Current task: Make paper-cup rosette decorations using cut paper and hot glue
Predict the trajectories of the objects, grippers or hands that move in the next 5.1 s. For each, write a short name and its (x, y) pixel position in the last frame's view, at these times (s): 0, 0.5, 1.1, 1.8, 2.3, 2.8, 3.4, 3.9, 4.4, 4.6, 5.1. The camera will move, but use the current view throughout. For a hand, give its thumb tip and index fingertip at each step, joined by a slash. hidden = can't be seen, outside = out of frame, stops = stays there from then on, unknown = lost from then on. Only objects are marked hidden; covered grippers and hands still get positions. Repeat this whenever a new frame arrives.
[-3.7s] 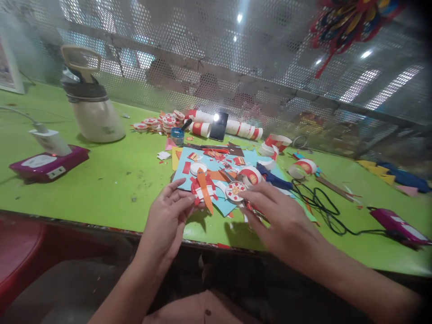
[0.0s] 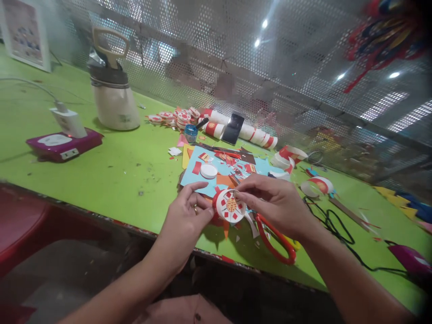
round red-and-white patterned paper disc: (231, 206) (230, 207) (230, 209) (228, 209) (229, 210) (229, 212) (228, 216) (228, 218) (228, 219) (228, 220) (229, 222)
red paper-cup cutout with orange pointed strip: (217, 207) (216, 213) (217, 216) (216, 218) (219, 220) (220, 221) (225, 229) (228, 239) (226, 240) stops
left hand: (219, 206)/(208, 185) (219, 206)/(209, 186) (220, 210)/(210, 188) (220, 211)/(211, 188) (221, 211)/(211, 186) (221, 211)/(209, 186) (219, 216)/(208, 191) (219, 218)/(209, 190) (224, 219)/(208, 191) (223, 219)/(208, 192) (224, 222)/(211, 196)
right hand: (237, 194)/(235, 197) (235, 196)/(234, 199) (235, 198)/(234, 200) (232, 198)/(231, 201) (232, 198)/(231, 201) (231, 201)/(231, 197) (229, 207)/(224, 183) (228, 208)/(224, 186) (226, 211)/(224, 190) (227, 211)/(224, 193) (230, 216)/(228, 197)

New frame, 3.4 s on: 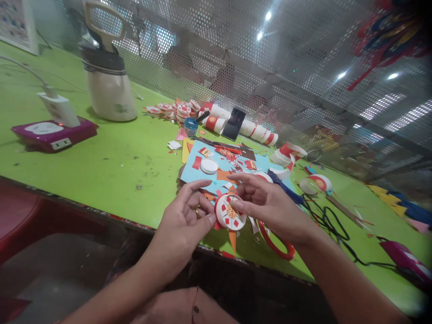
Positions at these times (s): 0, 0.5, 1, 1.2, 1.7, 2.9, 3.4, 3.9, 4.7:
round red-and-white patterned paper disc: (231, 212) (230, 214) (230, 215) (230, 216) (232, 218) (236, 222) stops
red paper-cup cutout with orange pointed strip: (227, 225) (230, 235) (229, 236) (228, 237) (228, 239) stops
left hand: (221, 212)/(210, 186) (222, 214)/(211, 185) (227, 215)/(210, 186) (226, 215)/(210, 187) (226, 218)/(213, 191) (239, 222)/(237, 215) (238, 222)/(240, 214) (241, 215)/(236, 205) (245, 220)/(239, 214)
right hand: (231, 202)/(226, 179) (230, 204)/(226, 182) (229, 207)/(226, 186) (230, 207)/(226, 188) (233, 212)/(230, 193) (238, 216)/(234, 195) (240, 214)/(236, 192) stops

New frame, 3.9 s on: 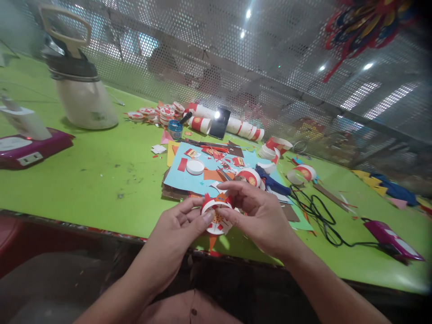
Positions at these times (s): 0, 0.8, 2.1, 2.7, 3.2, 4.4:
round red-and-white patterned paper disc: (217, 217) (216, 219) (216, 217) (215, 215) (214, 212) (211, 209)
red paper-cup cutout with orange pointed strip: (213, 237) (213, 240) (214, 240) (213, 237) (211, 235) (208, 229)
left hand: (220, 213)/(218, 203) (225, 218)/(222, 212) (221, 216)/(224, 207) (220, 213)/(224, 207) (217, 214)/(221, 207) (212, 209)/(216, 197)
right hand: (220, 210)/(216, 190) (219, 212)/(215, 190) (240, 208)/(231, 192) (238, 213)/(230, 198) (232, 221)/(227, 198) (229, 229)/(224, 198)

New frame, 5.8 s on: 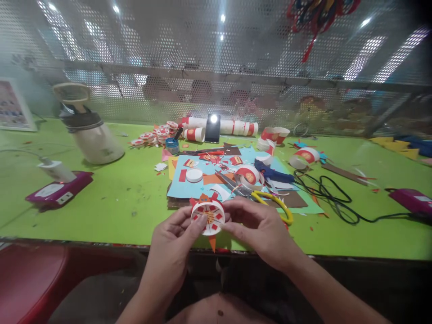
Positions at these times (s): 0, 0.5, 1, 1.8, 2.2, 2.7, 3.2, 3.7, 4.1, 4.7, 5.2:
round red-and-white patterned paper disc: (208, 218) (211, 217) (210, 218) (208, 223) (210, 223) (214, 216) (222, 218) (227, 217) (225, 221) (223, 227) (221, 229)
red paper-cup cutout with orange pointed strip: (212, 238) (214, 236) (212, 237) (212, 244) (213, 245) (215, 239) (222, 240) (226, 239) (224, 242) (219, 251) (219, 252)
left hand: (209, 216)/(211, 206) (216, 216)/(213, 210) (213, 216)/(214, 210) (210, 219)/(210, 210) (211, 220)/(213, 212) (216, 213)/(221, 207) (225, 215)/(227, 208) (231, 213)/(234, 202) (230, 216)/(233, 205) (227, 225)/(232, 210) (226, 225)/(231, 212)
right hand: (221, 227)/(218, 212) (223, 223)/(223, 212) (222, 216)/(221, 212) (222, 225)/(220, 222) (225, 225)/(224, 224) (247, 210)/(244, 213) (231, 215)/(235, 221) (236, 214)/(238, 221) (235, 222)/(236, 224) (234, 229)/(233, 228) (231, 231)/(230, 229)

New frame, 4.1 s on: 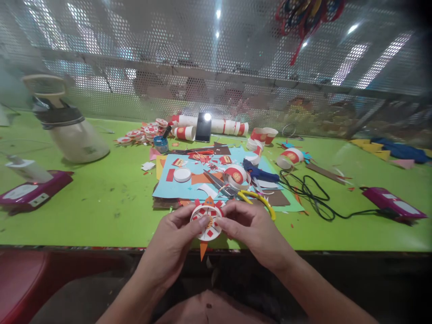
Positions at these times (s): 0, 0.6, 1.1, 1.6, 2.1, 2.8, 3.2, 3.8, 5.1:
round red-and-white patterned paper disc: (207, 222) (204, 228) (202, 230) (202, 226) (193, 211) (195, 211) (195, 212) (193, 194) (201, 169)
red paper-cup cutout with orange pointed strip: (204, 243) (198, 252) (198, 253) (200, 248) (194, 232) (195, 232) (196, 233) (191, 212) (200, 182)
blue hot glue gun: (260, 173) (260, 173) (260, 173) (260, 173) (260, 173) (260, 173) (260, 173) (260, 173) (273, 155)
left hand: (212, 217)/(215, 205) (208, 226)/(214, 211) (206, 226)/(213, 213) (207, 221)/(214, 211) (200, 208)/(202, 198) (202, 209)/(202, 199) (201, 207)/(202, 200) (198, 195)/(199, 190) (206, 167)/(203, 171)
right hand: (215, 223)/(218, 224) (214, 230)/(213, 229) (211, 232)/(211, 229) (213, 223)/(214, 226) (188, 245)/(197, 261) (190, 240)/(196, 258) (193, 242)/(196, 257) (277, 192)/(273, 200) (271, 161)/(271, 165)

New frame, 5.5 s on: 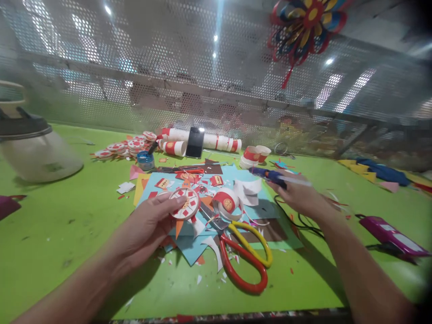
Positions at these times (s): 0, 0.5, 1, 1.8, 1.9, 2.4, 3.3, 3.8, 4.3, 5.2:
round red-and-white patterned paper disc: (184, 203) (183, 207) (186, 211) (191, 218) (191, 219) (191, 220) (190, 221) (191, 223) (192, 223) (189, 221)
red paper-cup cutout with orange pointed strip: (180, 223) (179, 227) (182, 232) (186, 239) (186, 240) stops
blue hot glue gun: (271, 177) (267, 204) (260, 206) (263, 211) (263, 211) (271, 215) (270, 214) (270, 213) stops
left hand: (190, 202)/(189, 204) (192, 203)/(190, 206) (194, 205)/(195, 210) (195, 214)/(201, 215) (195, 215)/(202, 214) (197, 216)/(203, 212) (196, 218)/(201, 214) (198, 220)/(203, 218) (198, 221)/(200, 228) (196, 215)/(200, 219)
right hand: (270, 183)/(270, 185) (267, 221)/(251, 216) (258, 222)/(250, 224) (260, 226)/(251, 222) (262, 227)/(252, 222) (266, 232)/(263, 230) (264, 231)/(255, 227) (266, 231)/(250, 224) (265, 229)/(248, 227) (268, 232)/(251, 221)

